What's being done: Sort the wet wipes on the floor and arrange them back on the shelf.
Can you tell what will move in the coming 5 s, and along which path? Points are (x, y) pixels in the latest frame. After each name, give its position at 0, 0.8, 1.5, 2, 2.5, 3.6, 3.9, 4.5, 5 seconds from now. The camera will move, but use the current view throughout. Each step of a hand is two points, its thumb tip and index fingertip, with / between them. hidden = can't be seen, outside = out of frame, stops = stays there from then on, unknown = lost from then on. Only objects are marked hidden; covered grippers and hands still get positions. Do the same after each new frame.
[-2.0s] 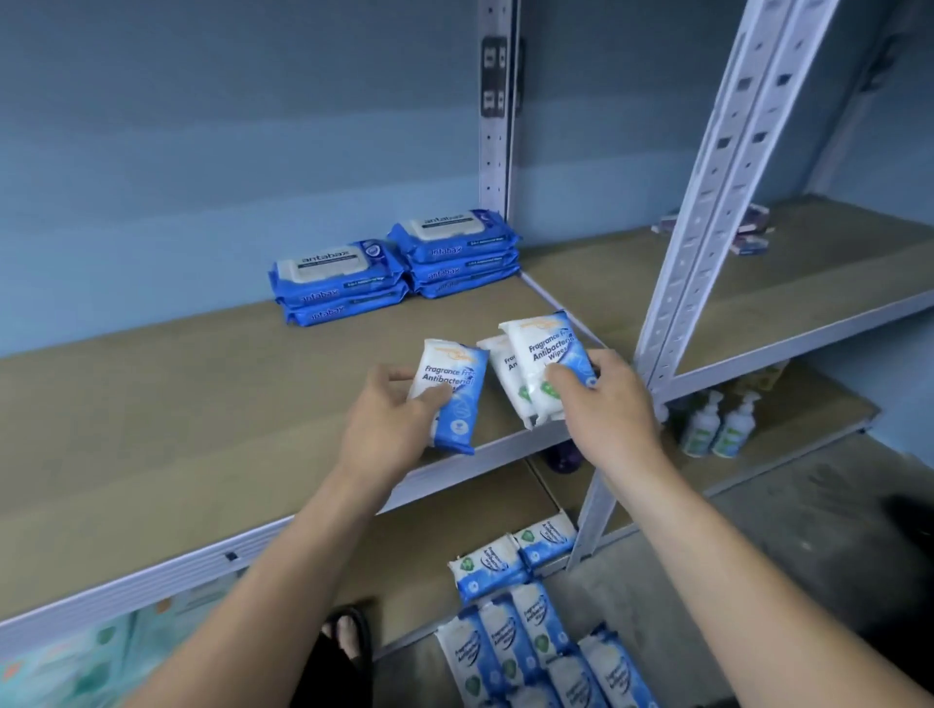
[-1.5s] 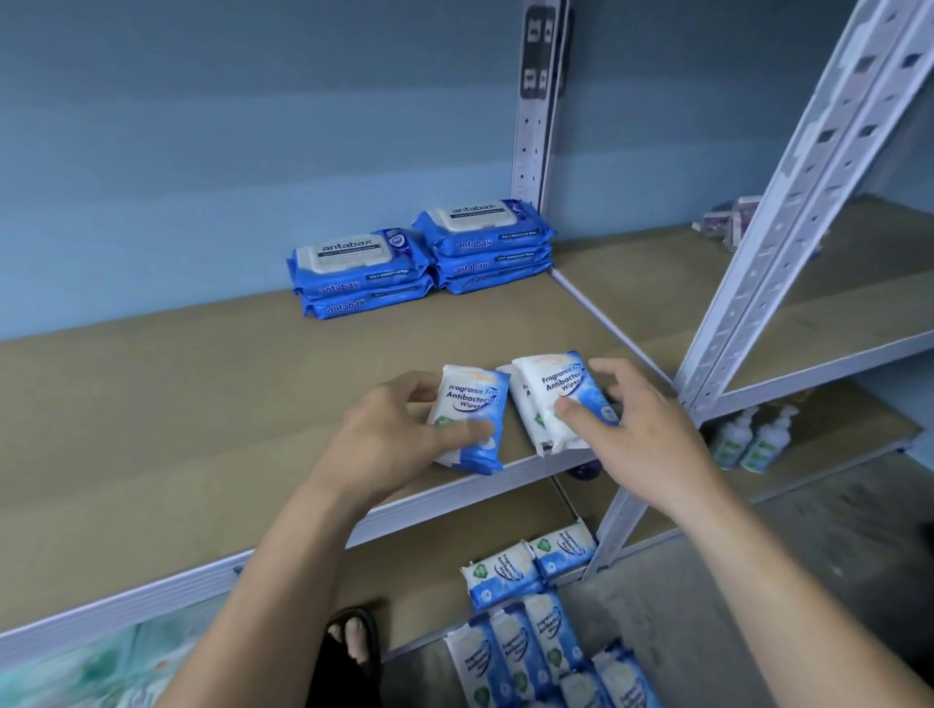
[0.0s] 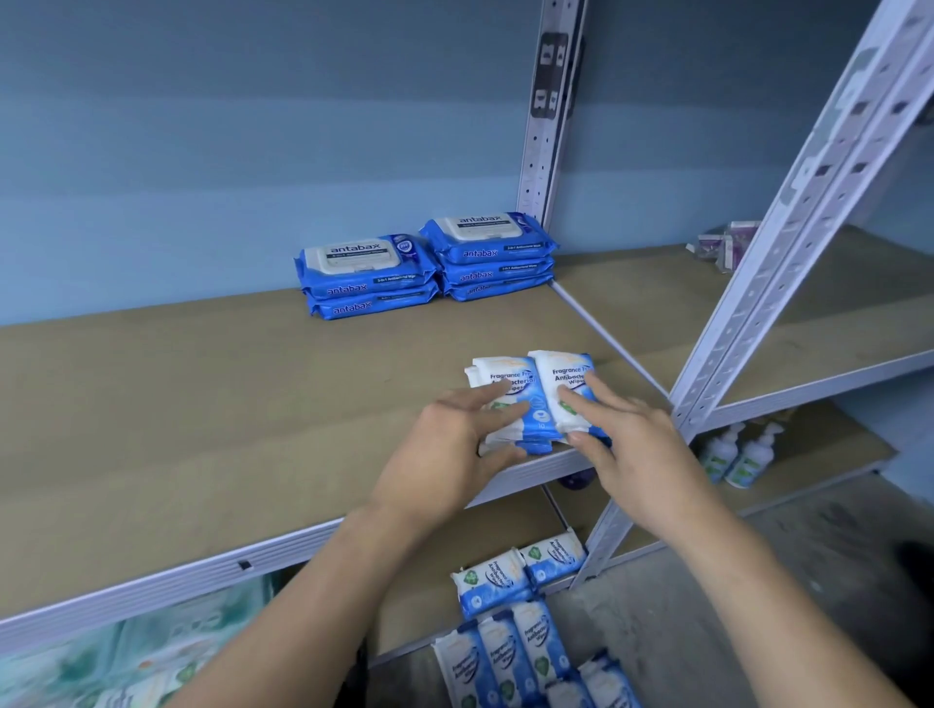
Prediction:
stack of small blue-white wipe packs: (509, 400) (512, 314) stops
stack of small blue-white wipe packs: (568, 391) (549, 309) (551, 294) stops
stack of small blue-white wipe packs: (490, 582) (490, 582) (490, 582) (490, 582) (490, 582) (496, 582) (497, 584) (502, 589) (505, 601)
stack of small blue-white wipe packs: (553, 558) (553, 558) (553, 558) (553, 558) (553, 558) (554, 554) (550, 547) (534, 533) (519, 533)
left hand: (525, 451)/(525, 403) (530, 346)/(515, 313) (509, 347)/(499, 304) (548, 460)/(514, 403) (535, 656)/(507, 613) (490, 589)/(479, 569) (495, 592)/(484, 574) (501, 600)/(489, 581) (504, 609)/(492, 599)
right hand: (570, 434)/(561, 385) (568, 338)/(550, 312) (572, 335)/(562, 295) (597, 455)/(593, 431) (618, 645)/(610, 600) (546, 556)/(563, 574) (539, 554)/(545, 565) (524, 542)/(535, 553) (517, 544)/(530, 548)

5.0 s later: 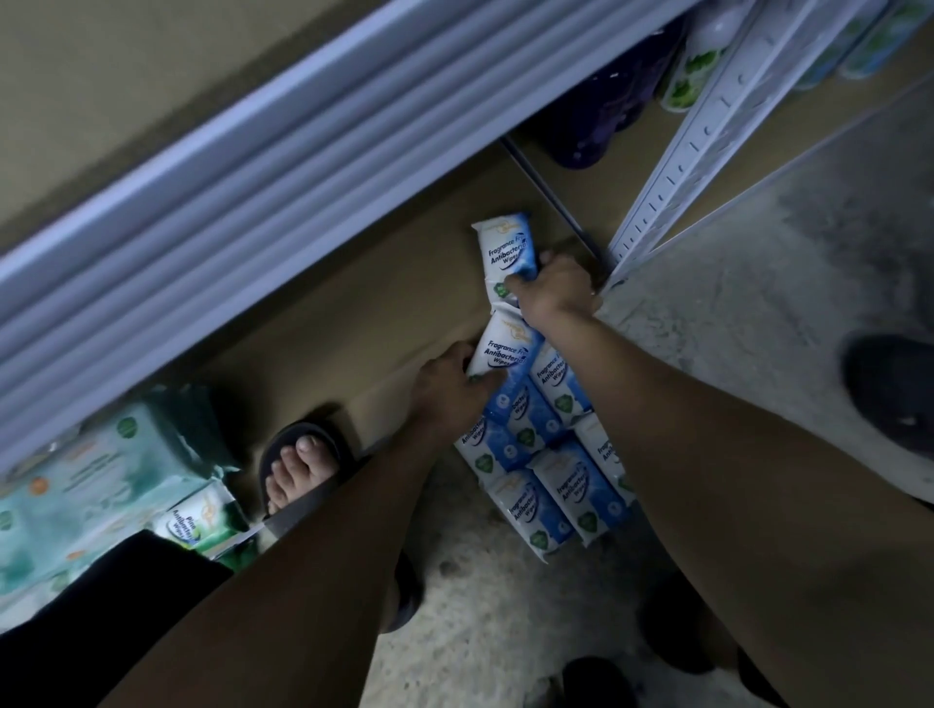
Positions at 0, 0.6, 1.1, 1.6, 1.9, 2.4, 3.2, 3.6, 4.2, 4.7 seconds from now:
stack of small blue-white wipe packs: (502, 355) (497, 392) (562, 526) hidden hidden hidden hidden hidden hidden outside
stack of small blue-white wipe packs: (506, 258) (549, 279) (757, 386) hidden hidden hidden hidden hidden hidden outside
left hand: (502, 366)/(486, 355) (486, 404)/(479, 377) (551, 536)/(537, 476) unknown
right hand: (507, 274)/(526, 274) (569, 298)/(575, 265) (820, 425)/(822, 317) unknown

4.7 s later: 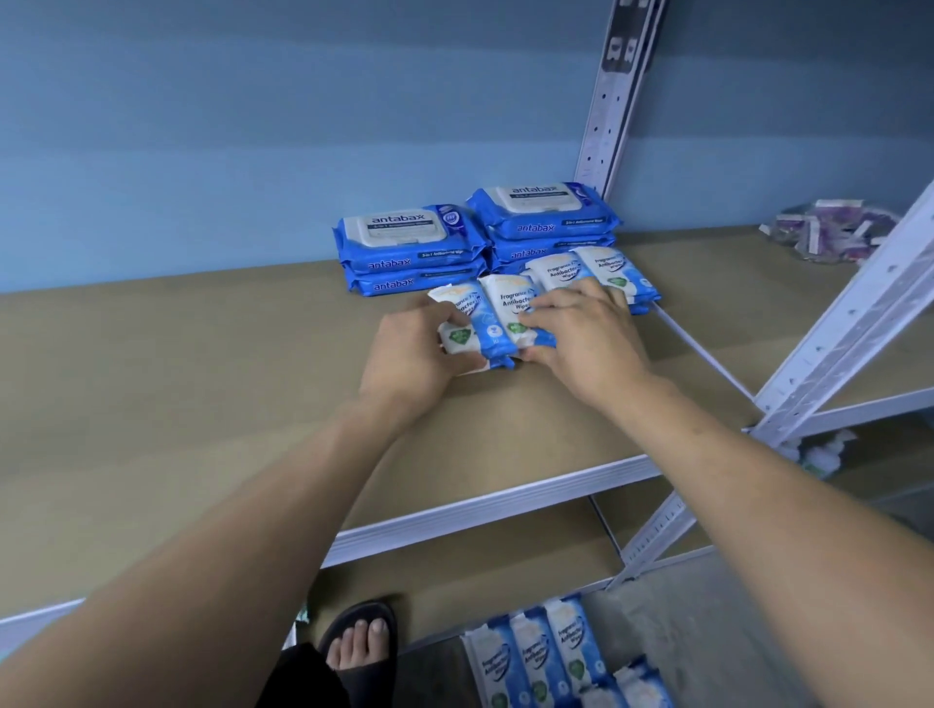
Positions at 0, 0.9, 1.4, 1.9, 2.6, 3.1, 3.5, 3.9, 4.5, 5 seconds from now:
stack of small blue-white wipe packs: (470, 324) (463, 298) stops
stack of small blue-white wipe packs: (518, 311) (517, 291) stops
stack of small blue-white wipe packs: (496, 666) (496, 666) (496, 666) (496, 666) (496, 666) (496, 661) (490, 664) (488, 667) (507, 683) (646, 621)
stack of small blue-white wipe packs: (642, 688) (642, 688) (642, 688) (642, 688) (642, 688) outside outside outside (653, 667) (712, 548)
left hand: (486, 363)/(469, 326) (506, 356)/(467, 293) (653, 506)/(598, 422) (627, 695)/(585, 622) (528, 698)/(493, 654) (516, 673)/(466, 641) (507, 665)/(488, 669) (494, 668)/(481, 672) (514, 677)/(499, 649) (645, 630)/(632, 562)
right hand: (517, 350)/(518, 315) (530, 345)/(540, 294) (659, 489)/(669, 429) (679, 685)/(674, 610) outside/(675, 702) outside/(669, 688) outside/(668, 680) outside/(665, 672) (679, 696)/(684, 635) (769, 624)/(792, 538)

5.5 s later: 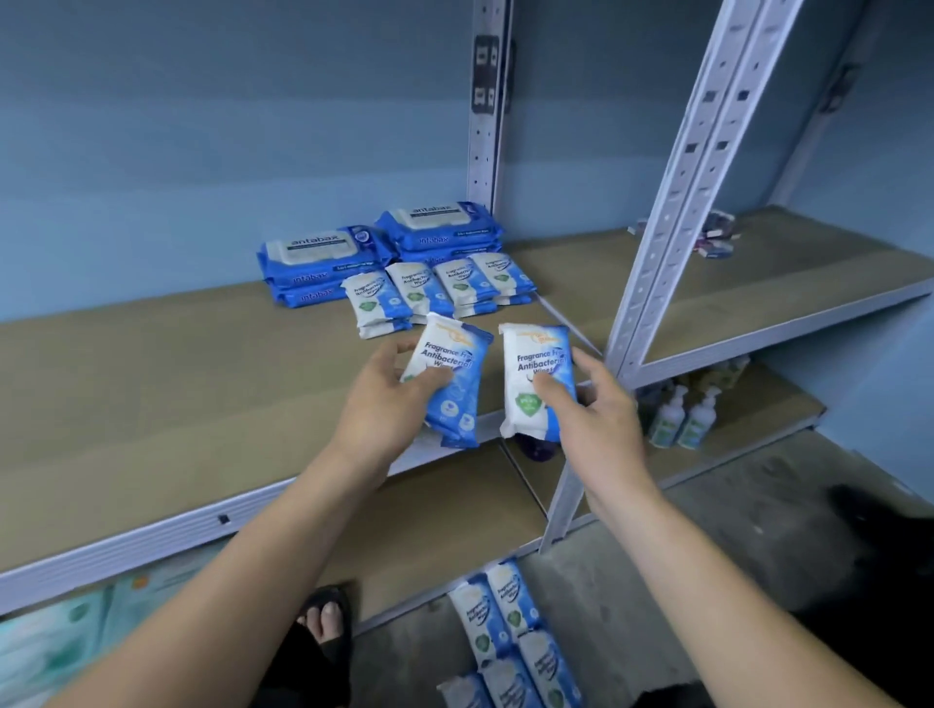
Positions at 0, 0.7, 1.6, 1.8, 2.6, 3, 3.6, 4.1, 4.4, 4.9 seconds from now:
stack of small blue-white wipe packs: (450, 377) (441, 382) (413, 383) (355, 394) (277, 384) (282, 338) (286, 319) (278, 322) stops
stack of small blue-white wipe packs: (537, 381) (501, 376) (467, 378) (409, 382) (327, 366) (320, 323) (323, 304) stops
left hand: (447, 367)/(435, 344) (427, 357)/(426, 377) (394, 370)/(397, 374) (343, 382)/(324, 365) (264, 423)/(264, 385) (269, 363)/(270, 333) (269, 350)/(277, 309) (378, 405)/(364, 360) (478, 490)/(463, 444) (498, 644)/(483, 606)
right hand: (544, 373)/(563, 344) (507, 364)/(524, 348) (467, 385)/(481, 354) (408, 392)/(424, 363) (338, 411)/(330, 377) (308, 352)/(321, 328) (314, 332)/(328, 307) (400, 391)/(416, 353) (489, 469)/(499, 423) (556, 613)/(559, 569)

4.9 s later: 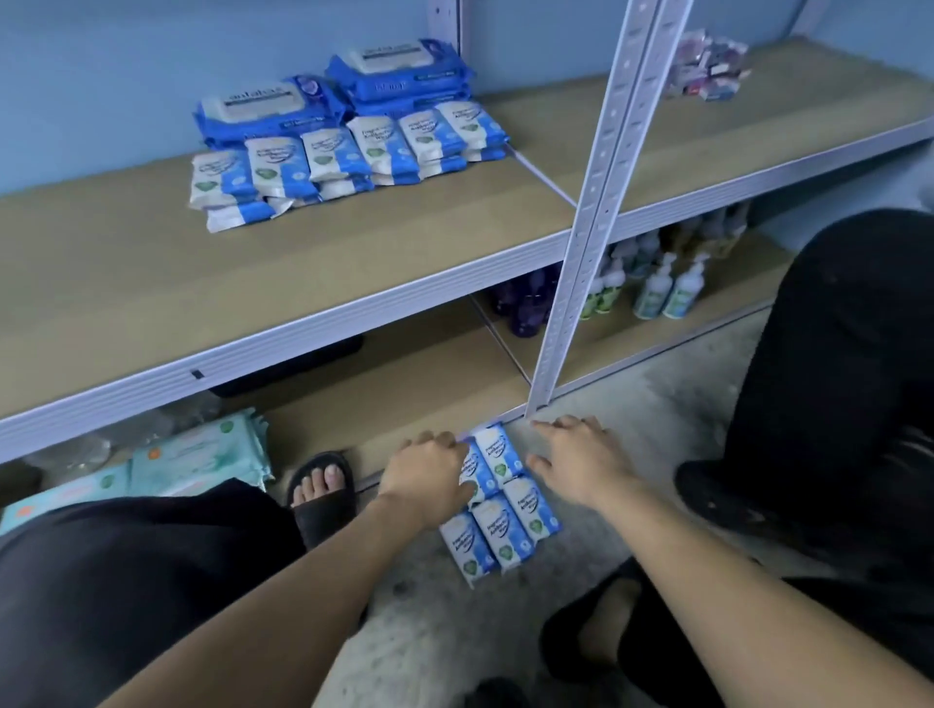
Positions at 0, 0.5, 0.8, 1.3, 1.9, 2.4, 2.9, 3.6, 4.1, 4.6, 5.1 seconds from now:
stack of small blue-white wipe packs: (476, 472) (476, 472) (476, 472) (476, 472) (476, 472) (471, 466) (472, 471) (467, 459) (469, 298) (416, 224) (404, 239)
stack of small blue-white wipe packs: (531, 508) (531, 508) (528, 509) (525, 515) (527, 524) (545, 527) (545, 529) (544, 484) (549, 311) (487, 224) (477, 238)
small blue-white wipe pack: (467, 546) (467, 546) (459, 532) (463, 540) (450, 513) (437, 512) stops
left hand: (475, 477)/(463, 451) (490, 538)/(472, 523) (503, 540)/(485, 525) (472, 543)/(449, 539) (455, 497)/(441, 497) (476, 472)/(457, 473) (475, 474)/(457, 470) (471, 459)/(461, 448) (473, 299)/(454, 262) (408, 199)/(389, 180) (376, 199)/(379, 209)
right hand: (527, 451)/(533, 418) (529, 515)/(534, 487) (530, 515)/(538, 484) (527, 516)/(536, 479) (526, 519)/(539, 481) (544, 525)/(555, 491) (543, 522)/(554, 492) (547, 482)/(555, 441) (550, 314)/(562, 250) (484, 198)/(503, 159) (478, 202)/(485, 204)

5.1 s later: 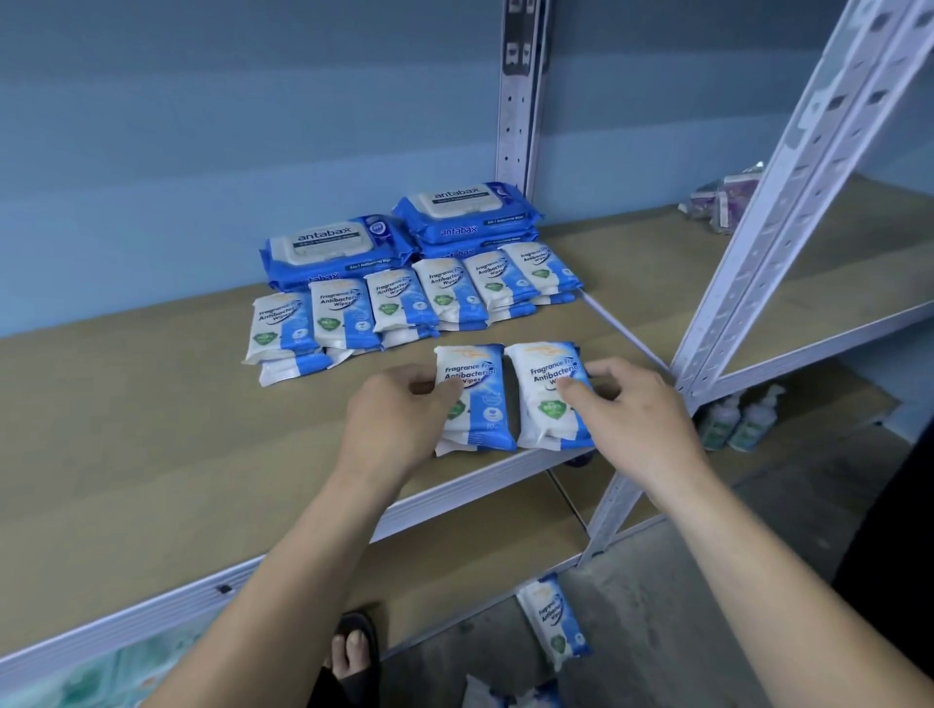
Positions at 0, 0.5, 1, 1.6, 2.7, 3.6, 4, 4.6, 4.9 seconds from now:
stack of small blue-white wipe packs: (471, 397) (483, 394) (484, 387) (530, 343) (528, 331) (528, 331) hidden hidden hidden
stack of small blue-white wipe packs: (550, 394) (551, 393) (552, 388) (580, 329) (590, 320) (590, 320) hidden hidden hidden
stack of small blue-white wipe packs: (537, 698) (537, 698) (537, 698) (537, 698) (537, 698) (537, 698) outside outside outside
left hand: (452, 371)/(452, 377) (478, 390)/(464, 369) (488, 437)/(480, 398) (547, 369)/(532, 347) (572, 424)/(546, 377) outside outside outside outside
right hand: (568, 377)/(572, 375) (559, 390)/(568, 356) (552, 443)/(547, 398) (607, 365)/(587, 331) (605, 411)/(608, 355) outside/(604, 655) (570, 654)/(570, 626) (546, 632)/(565, 582) (549, 627)/(562, 584)

